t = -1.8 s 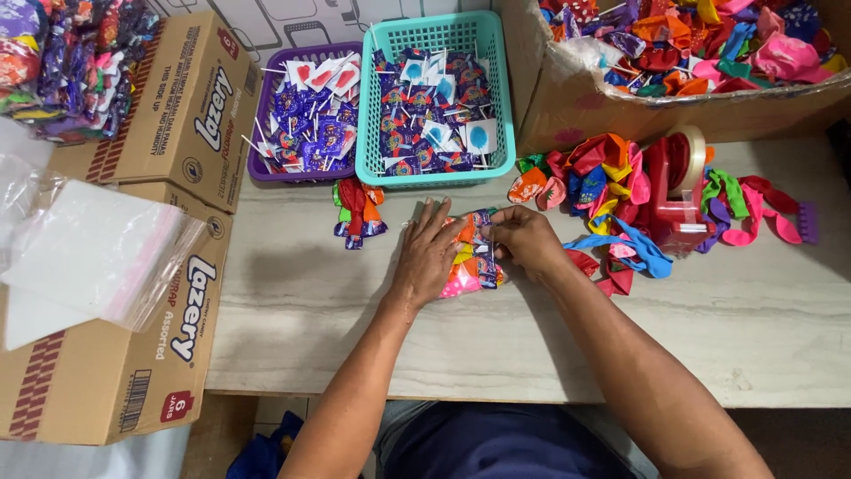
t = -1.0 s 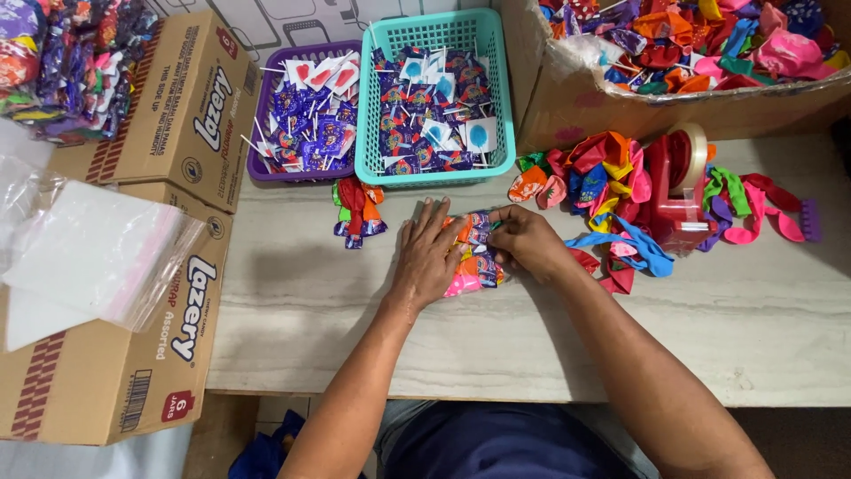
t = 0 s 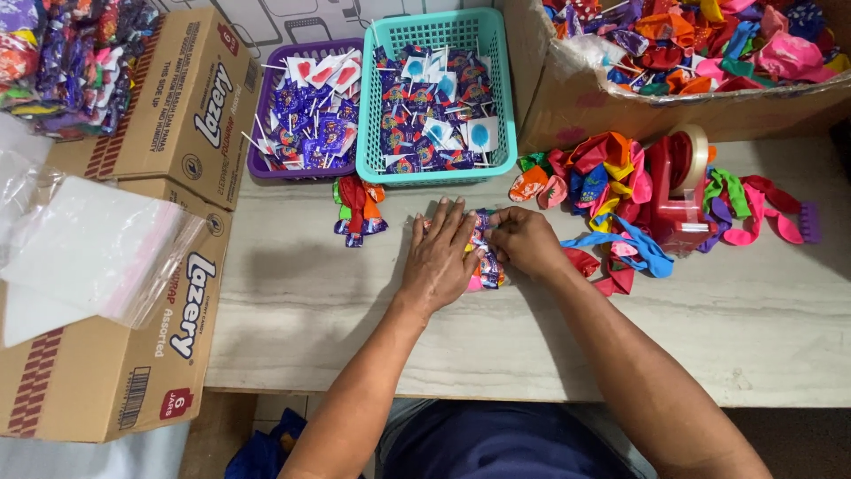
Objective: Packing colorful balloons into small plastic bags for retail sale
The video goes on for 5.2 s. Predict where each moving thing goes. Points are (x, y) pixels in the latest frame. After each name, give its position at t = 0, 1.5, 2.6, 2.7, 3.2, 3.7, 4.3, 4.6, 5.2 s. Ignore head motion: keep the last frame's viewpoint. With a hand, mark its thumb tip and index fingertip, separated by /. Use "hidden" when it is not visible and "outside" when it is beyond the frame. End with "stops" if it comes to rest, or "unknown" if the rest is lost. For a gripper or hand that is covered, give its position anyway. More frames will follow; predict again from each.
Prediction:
orange printed balloon with lollipop: (375, 196) (364, 202) (440, 206) (441, 207) (446, 212) (445, 206) (463, 222) (470, 224) (530, 204)
left hand: (481, 252)/(475, 216) (369, 218)/(360, 208) (453, 211)/(447, 213) (468, 220)/(455, 212) (468, 221)/(460, 216) (465, 216)/(454, 207) (451, 238)/(451, 207) (440, 224)/(456, 213) (452, 244)/(460, 229)
right hand: (489, 234)/(491, 226) (501, 205)/(498, 205) (475, 219)/(473, 218) (478, 219)/(480, 215) (489, 219)/(483, 224) (476, 227)/(478, 220) (501, 217)/(496, 215) (507, 217)/(503, 214) (566, 195)/(565, 188)

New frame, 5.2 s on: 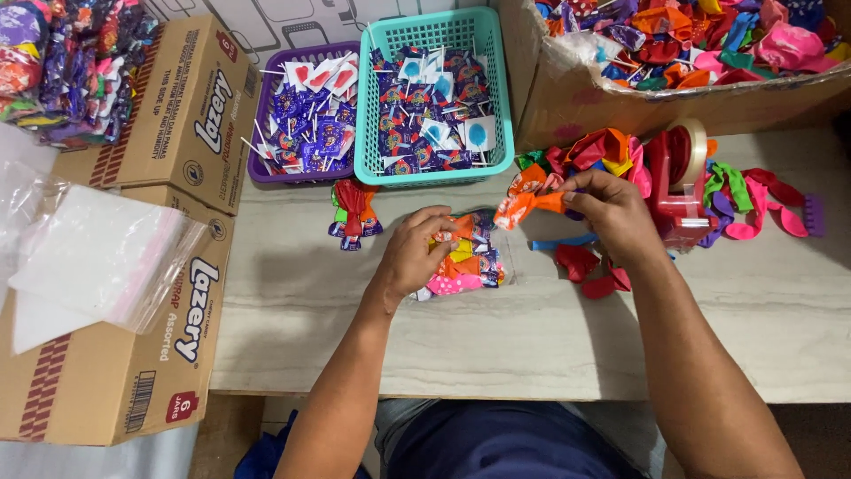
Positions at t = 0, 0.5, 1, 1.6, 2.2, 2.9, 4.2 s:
orange printed balloon with lollipop: (527, 204) (513, 232) (511, 241) (487, 240) (479, 235) (485, 243) (484, 247)
left hand: (451, 244)/(458, 230) (462, 253)/(463, 230) (460, 248)/(460, 227) (460, 246)/(459, 230) (464, 249)/(462, 229) (466, 257)/(461, 230) (462, 240)/(463, 224)
right hand: (563, 193)/(563, 186) (542, 219)/(537, 213) (535, 236)/(525, 230) (506, 229)/(502, 222) (495, 226)/(493, 221) (510, 229)/(504, 226) (505, 240)/(502, 236)

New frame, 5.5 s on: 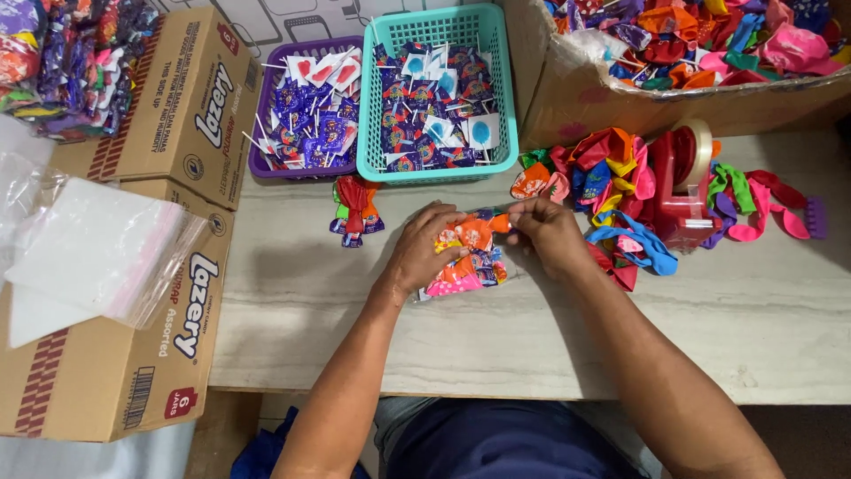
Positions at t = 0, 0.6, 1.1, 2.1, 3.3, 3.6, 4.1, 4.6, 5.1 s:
orange printed balloon with lollipop: (475, 233) (472, 234) (466, 239) (465, 239) (461, 240) stops
right hand: (515, 219)/(511, 215) (498, 223)/(499, 216) (493, 236)/(499, 228) (485, 257)/(489, 229) (480, 269)/(483, 227) (484, 272)/(477, 229) (492, 253)/(490, 248) (486, 239)/(485, 243) (488, 234)/(487, 238)

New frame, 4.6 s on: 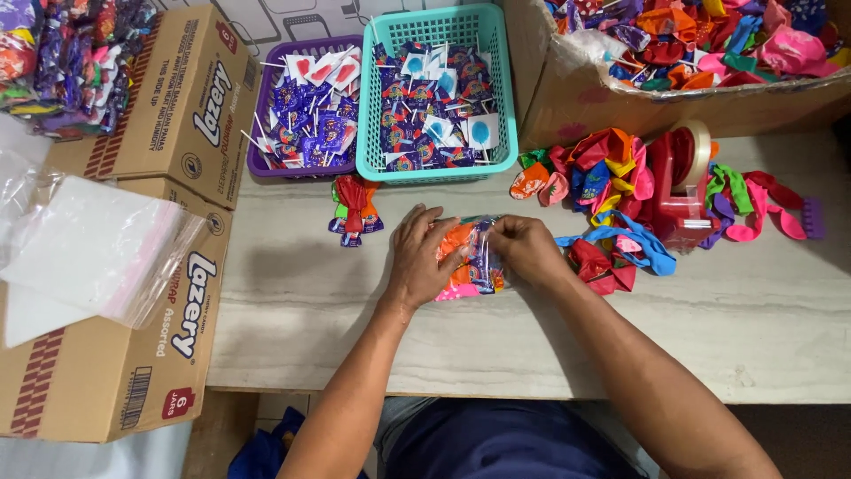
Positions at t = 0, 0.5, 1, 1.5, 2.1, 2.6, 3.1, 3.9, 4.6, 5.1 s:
clear plastic bag of balloons and lollipops: (465, 258) (466, 257) (466, 254) (464, 252) (472, 273) (473, 276) (472, 278) (472, 275) (473, 278) (478, 281)
orange printed balloon with lollipop: (457, 242) (460, 245) (455, 246) (454, 247) (470, 274) (470, 277) (469, 278) (471, 278) stops
left hand: (466, 251)/(458, 223) (470, 255)/(469, 227) (471, 255)/(458, 216) (471, 253)/(456, 216) (441, 229)/(454, 210) (446, 238)/(443, 235) (446, 238)/(444, 234) (443, 236)/(440, 236) (441, 236)/(440, 224) (480, 264)/(480, 255)
right hand: (486, 238)/(485, 243) (488, 233)/(487, 237) (480, 231)/(480, 220) (482, 259)/(486, 246) (490, 233)/(489, 222) (492, 237)/(492, 232) (479, 241)/(476, 240) (491, 230)/(489, 230) (486, 233)/(493, 230) (483, 236)/(491, 231)

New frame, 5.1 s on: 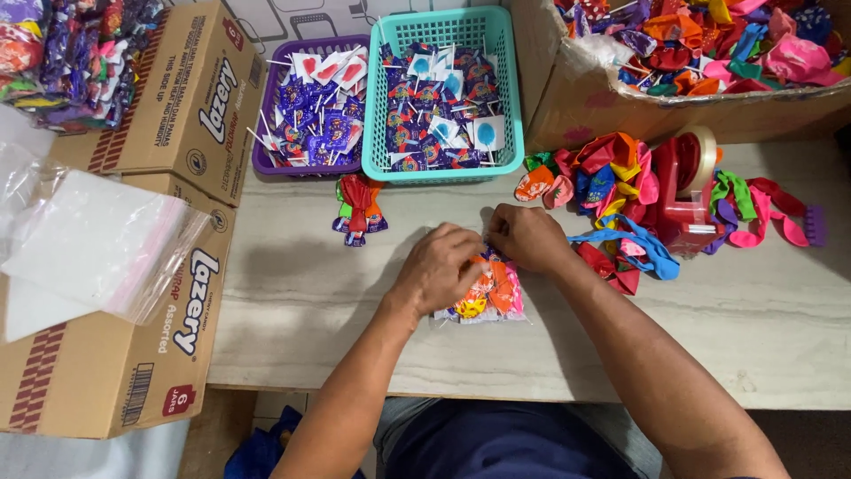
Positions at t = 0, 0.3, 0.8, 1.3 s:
right hand: (488, 237)/(496, 232) (489, 237)/(492, 223) (514, 215)/(509, 209) (501, 226)/(515, 218)

